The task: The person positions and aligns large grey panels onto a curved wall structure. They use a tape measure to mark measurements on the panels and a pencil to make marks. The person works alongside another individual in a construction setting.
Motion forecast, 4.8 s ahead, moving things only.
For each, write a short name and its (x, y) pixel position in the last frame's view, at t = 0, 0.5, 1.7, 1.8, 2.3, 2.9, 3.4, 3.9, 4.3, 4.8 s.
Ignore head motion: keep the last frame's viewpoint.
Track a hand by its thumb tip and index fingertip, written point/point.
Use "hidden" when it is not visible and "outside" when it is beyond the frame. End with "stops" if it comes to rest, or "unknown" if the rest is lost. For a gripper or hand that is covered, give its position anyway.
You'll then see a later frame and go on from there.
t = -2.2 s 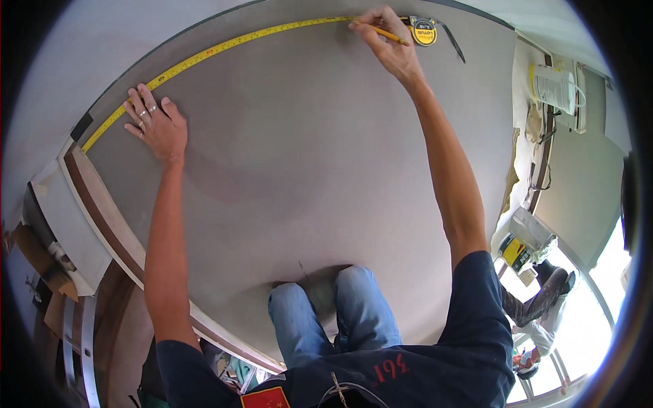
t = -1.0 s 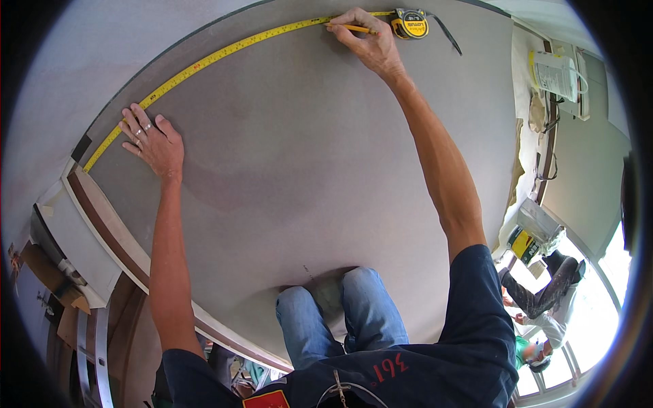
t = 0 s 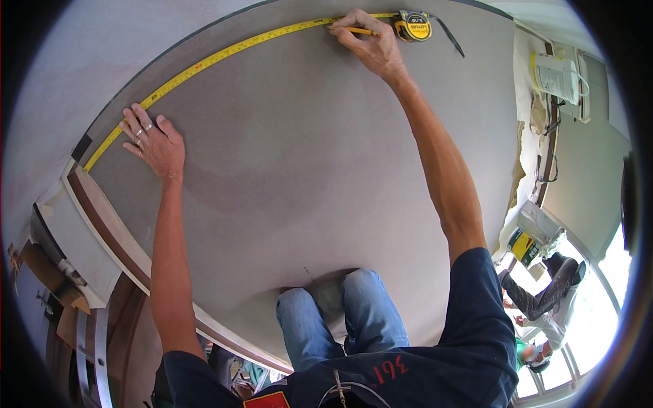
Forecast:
yellow tape measure: (414, 27) hidden (412, 28) (412, 28) (414, 28) (385, 55) (367, 264) (345, 314) (345, 250) (266, 164)
orange pencil: (355, 30) (355, 30) (356, 29) (355, 28) (379, 37) (383, 59) (369, 250) (362, 298) (370, 251) (387, 172)
right hand: (336, 31)/(335, 27) (337, 31)/(336, 28) (337, 32)/(339, 31) (336, 32)/(338, 30) (359, 31)/(358, 24) (384, 50)/(378, 47) (357, 255)/(352, 252) (346, 296)/(342, 295) (360, 236)/(352, 233) (387, 155)/(388, 152)

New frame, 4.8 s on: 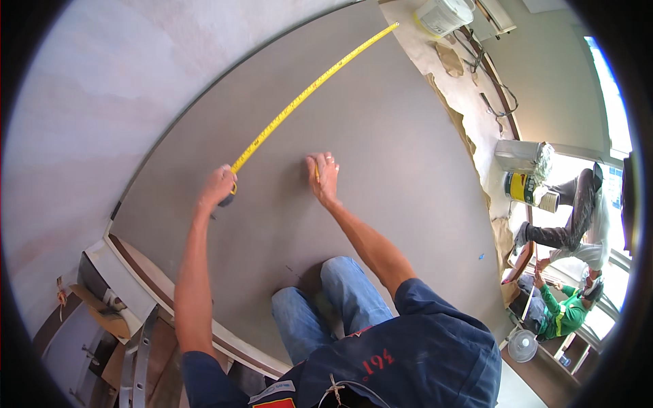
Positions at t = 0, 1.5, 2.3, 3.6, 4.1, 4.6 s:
yellow tape measure: (227, 192) (201, 148) (210, 139) (289, 349) (302, 368) (310, 368)
orange pencil: (316, 172) (318, 178) (322, 181) (464, 407) hidden hidden
left hand: (228, 171)/(232, 182) (206, 130)/(201, 136) (215, 135)/(216, 139) (280, 346)/(288, 341) (292, 368)/(299, 361) (302, 369)/(307, 361)
right hand: (309, 160)/(311, 158) (315, 163)/(314, 155) (319, 161)/(318, 155) outside unknown

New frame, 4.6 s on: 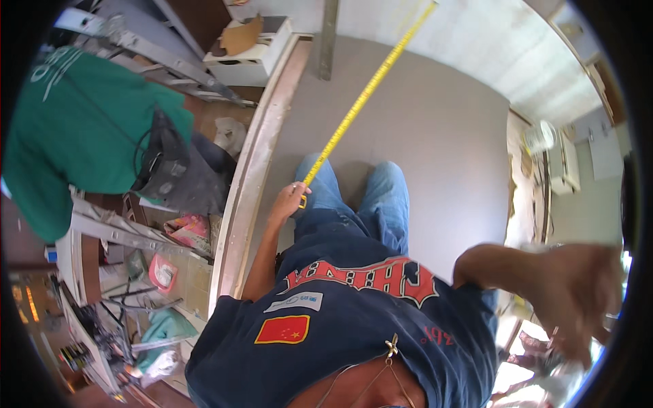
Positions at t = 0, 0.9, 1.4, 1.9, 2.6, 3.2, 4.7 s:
yellow tape measure: (300, 199) (313, 190) (286, 171) (284, 171) (275, 177) (280, 172) (341, 173)
long metal straightedge: (329, 33) (329, 33) (329, 33) outside outside (294, 39) (294, 39)
left hand: (301, 185)/(307, 193) (326, 186)/(323, 187) (298, 164)/(290, 165) (292, 163)/(287, 169) (280, 162)/(276, 171) (285, 159)/(280, 167) (336, 158)/(334, 149)
right hand: (593, 322)/(606, 280) (350, 125)/(342, 125) (355, 0)/outside outside outside outside (338, 179)/(336, 155)

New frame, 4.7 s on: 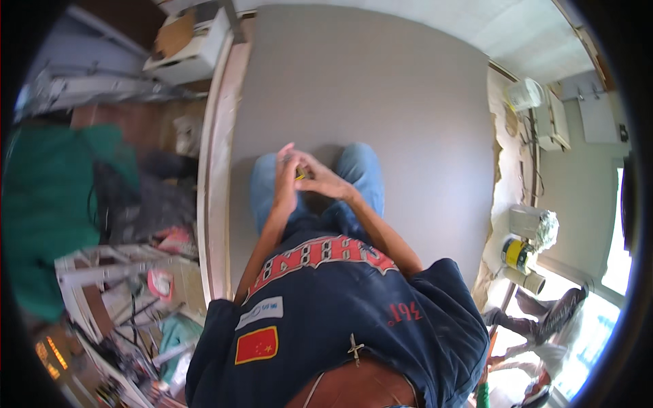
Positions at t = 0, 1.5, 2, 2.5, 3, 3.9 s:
yellow tape measure: (301, 173) (400, 161) (401, 153) (392, 148) (391, 142) (426, 149)
left hand: (293, 157)/(291, 145) (237, 129)/(232, 122) (233, 155)/(226, 151) (233, 156)/(227, 152) (231, 158)/(227, 154) (341, 133)/(337, 132)
right hand: (297, 184)/(293, 153) (397, 174)/(391, 154) (402, 162)/(396, 150) (393, 157)/(387, 145) (390, 152)/(382, 138) (425, 159)/(421, 142)

